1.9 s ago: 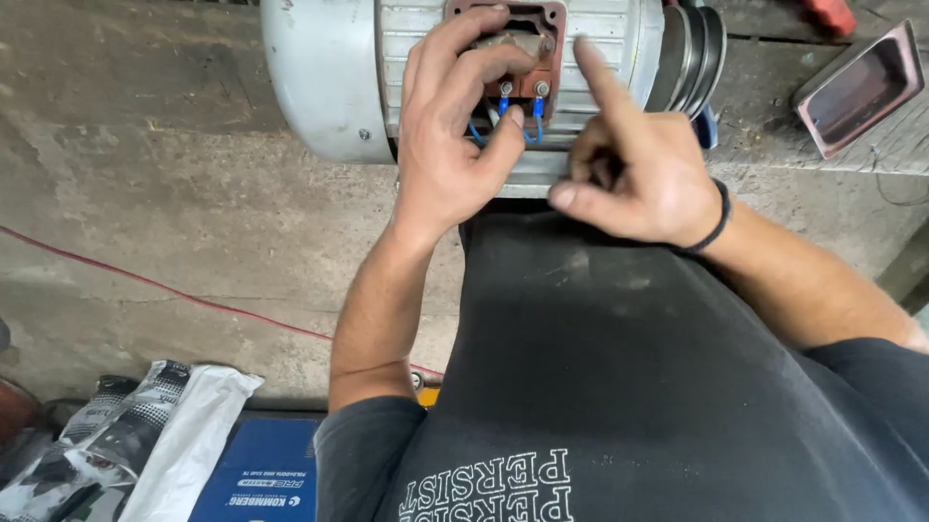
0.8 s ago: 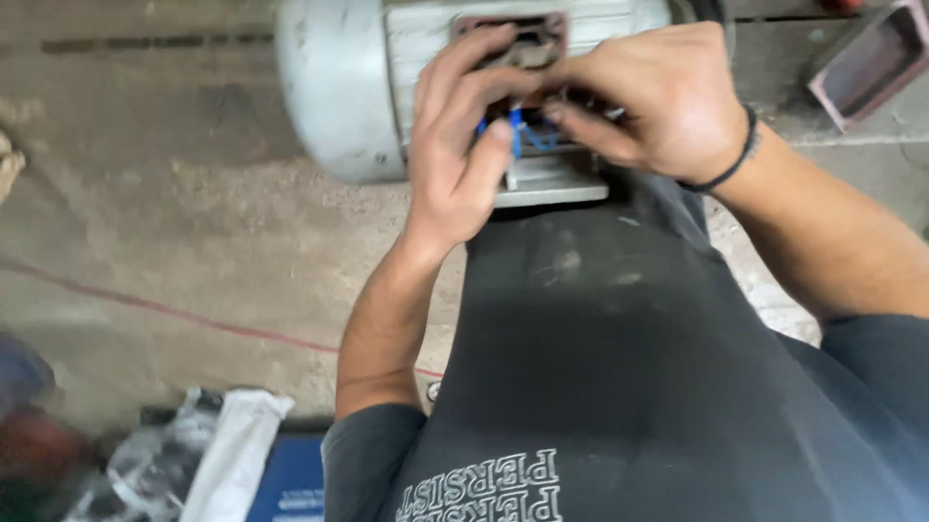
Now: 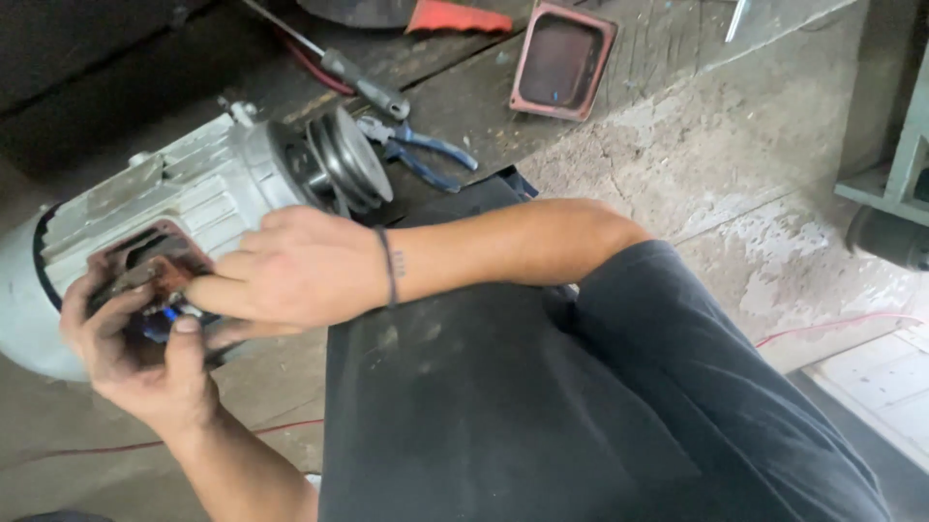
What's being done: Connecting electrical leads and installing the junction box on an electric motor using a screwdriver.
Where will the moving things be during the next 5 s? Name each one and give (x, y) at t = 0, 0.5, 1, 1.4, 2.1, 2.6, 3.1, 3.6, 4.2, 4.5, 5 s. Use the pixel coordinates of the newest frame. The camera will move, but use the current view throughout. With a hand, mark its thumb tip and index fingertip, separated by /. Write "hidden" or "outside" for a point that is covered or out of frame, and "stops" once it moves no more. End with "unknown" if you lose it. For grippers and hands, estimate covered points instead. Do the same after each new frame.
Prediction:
red and grey open junction box housing: hidden hidden hidden (503, 33) (232, 357) (235, 312) (216, 321) (203, 310) (141, 314) (133, 313) (93, 315)
left hand: (185, 312)/(144, 294) (183, 277)/(107, 274) (192, 292)/(51, 296) (232, 333)/(77, 293) (248, 427)/(119, 379) (273, 370)/(90, 336) (245, 371)/(54, 379) (170, 343)/(63, 347) (73, 350)/(67, 290) (40, 351)/(68, 292) (1, 337)/(35, 283)

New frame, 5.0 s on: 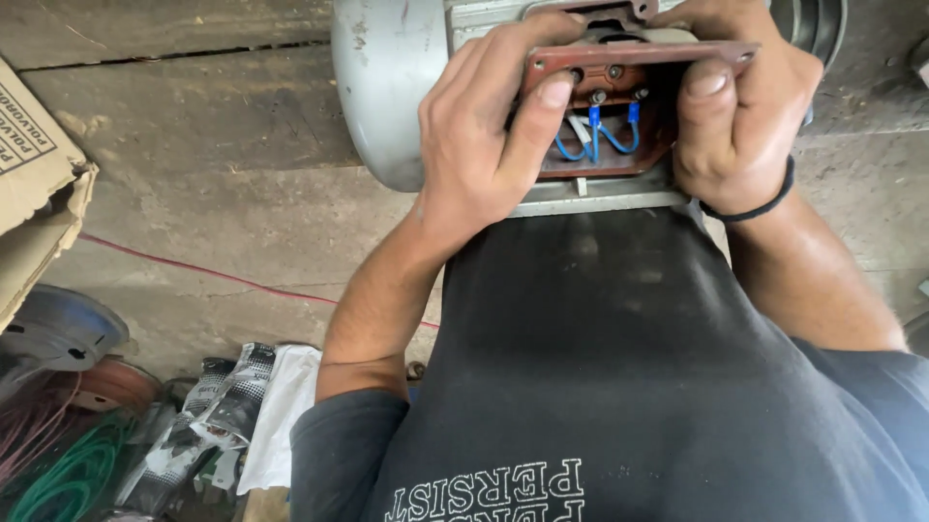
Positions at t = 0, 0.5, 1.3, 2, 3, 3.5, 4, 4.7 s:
red and grey open junction box housing: (621, 101) (624, 99) (618, 103) (607, 97) (614, 88) (680, 243) outside outside
left hand: (556, 82)/(570, 30) (536, 75)/(568, 22) (540, 84)/(558, 27) (556, 41)/(574, 2) (570, 45)/(581, 6) (623, 282)/(663, 186) outside outside
right hand: (713, 71)/(663, 18) (726, 57)/(666, 23) (722, 83)/(690, 28) (731, 53)/(681, 19) (709, 35)/outside (794, 247)/(745, 188) outside outside

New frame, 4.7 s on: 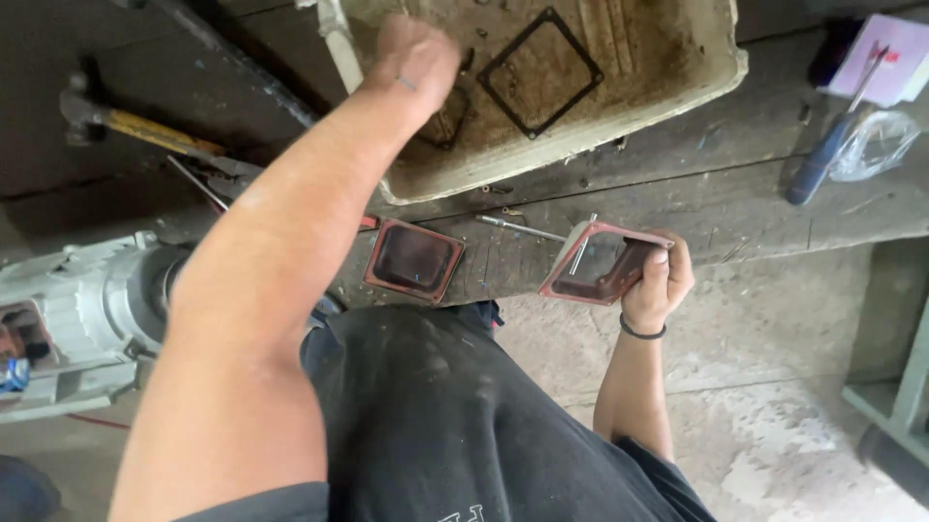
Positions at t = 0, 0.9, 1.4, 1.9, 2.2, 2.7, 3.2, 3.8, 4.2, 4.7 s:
red and grey open junction box housing: (604, 264) (260, 376) (166, 415) (152, 383) (135, 361) (180, 392) (181, 389) (167, 389) (173, 390) (121, 389)
small black rubber gasket: (446, 113) outside outside outside outside outside outside outside outside outside
left hand: (437, 79)/(423, 82) outside outside outside (17, 369)/outside (85, 376)/(18, 301) (82, 370)/(21, 297) stops
right hand: (662, 253)/(645, 236) (250, 391)/(263, 315) (155, 440)/(174, 371) (139, 381)/(143, 341) (131, 355)/(125, 333) (199, 371)/(166, 373) (196, 375)/(174, 365) (178, 375)/(166, 363) (185, 378)/(170, 364) (112, 381)/(135, 372)

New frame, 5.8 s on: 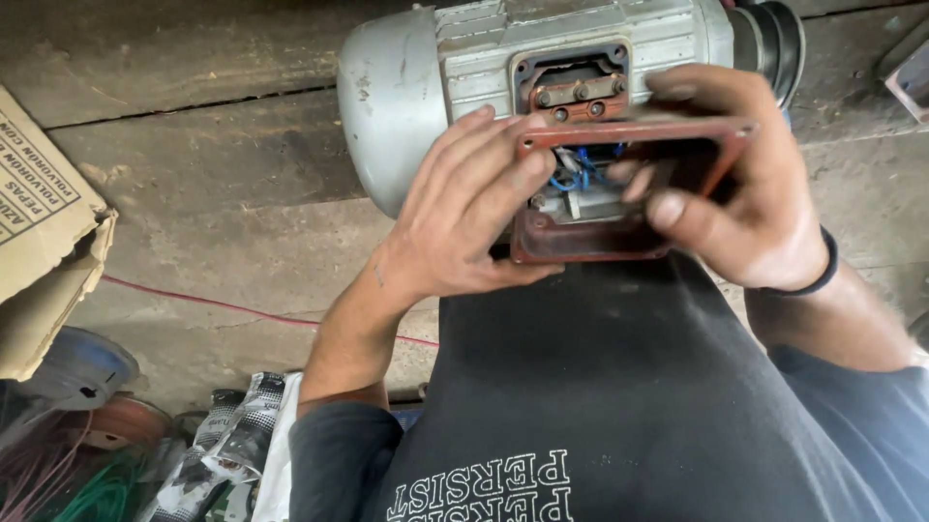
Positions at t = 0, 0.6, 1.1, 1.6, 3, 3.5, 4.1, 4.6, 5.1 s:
red and grey open junction box housing: (621, 191) (605, 166) (607, 150) (609, 142) (590, 112) (582, 105) (589, 111) stops
left hand: (578, 260)/(536, 161) (569, 237)/(527, 142) (574, 228)/(528, 128) (575, 223)/(533, 117) (572, 217)/(520, 63) (567, 219)/(515, 66) (563, 196)/(518, 63) (567, 175)/(520, 53) (560, 180)/(528, 73)
right hand: (654, 206)/(668, 86) (612, 224)/(704, 138) (617, 212)/(702, 116) (612, 199)/(707, 103) (623, 202)/(667, 107) (623, 205)/(667, 106) (618, 207)/(666, 120) (624, 201)/(664, 108) (618, 206)/(655, 121)

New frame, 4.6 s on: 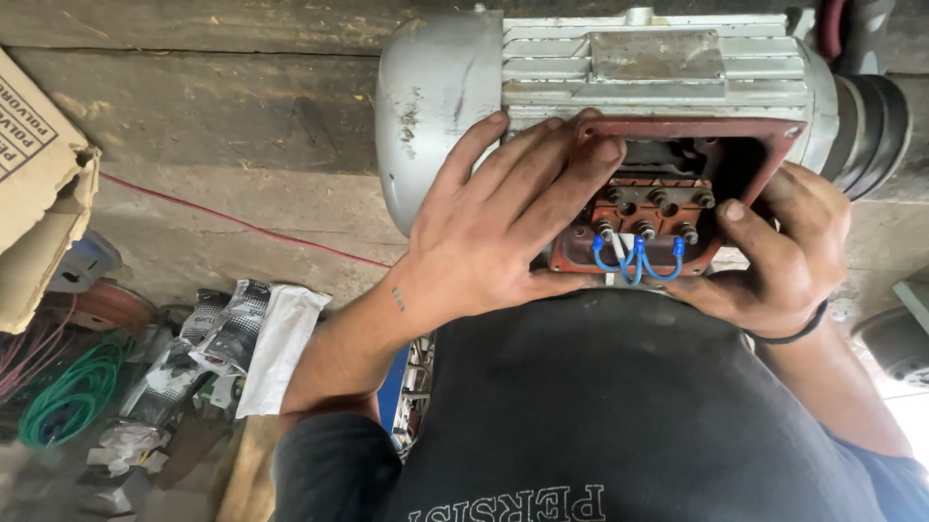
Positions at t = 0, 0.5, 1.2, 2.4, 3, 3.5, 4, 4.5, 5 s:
red and grey open junction box housing: (668, 196) (663, 200) (662, 203) (658, 188) (651, 204) (653, 204) (655, 201) (667, 205) (711, 219)
left hand: (623, 283)/(606, 149) (613, 285)/(609, 172) (586, 218)/(606, 190) (605, 276)/(598, 137) (609, 270)/(598, 149) (607, 271)/(599, 149) (614, 277)/(605, 141) (594, 320)/(592, 145) (573, 245)/(517, 100)
right hand: (663, 280)/(736, 208) (657, 285)/(721, 217) (653, 309)/(725, 228) (648, 265)/(710, 222) (650, 298)/(698, 232) (652, 295)/(699, 234) (646, 291)/(703, 232) (786, 326)/(844, 214) outside

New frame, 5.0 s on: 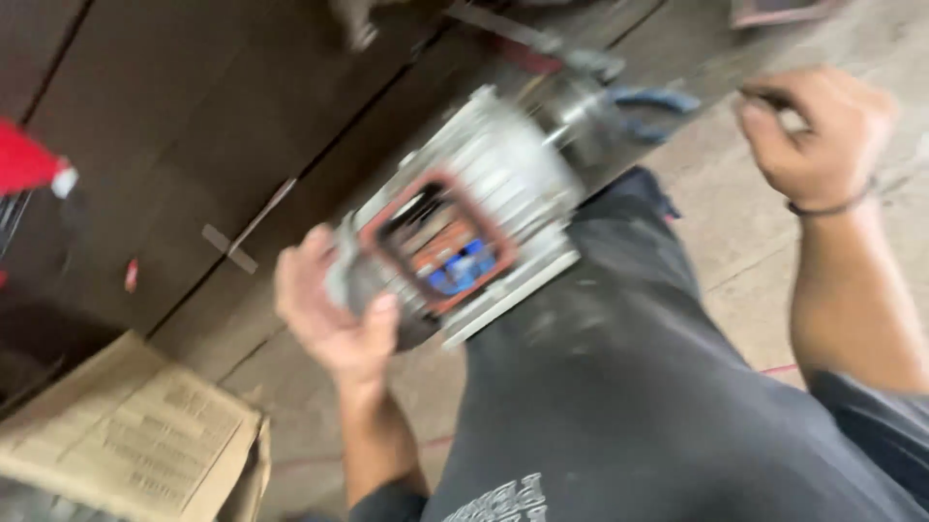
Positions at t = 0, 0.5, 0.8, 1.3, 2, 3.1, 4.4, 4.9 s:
left hand: (386, 305)/(286, 267) (713, 68)/(657, 40) outside outside outside outside (795, 13)/(796, 17) outside
right hand: (751, 93)/(751, 90) outside outside outside outside outside unknown

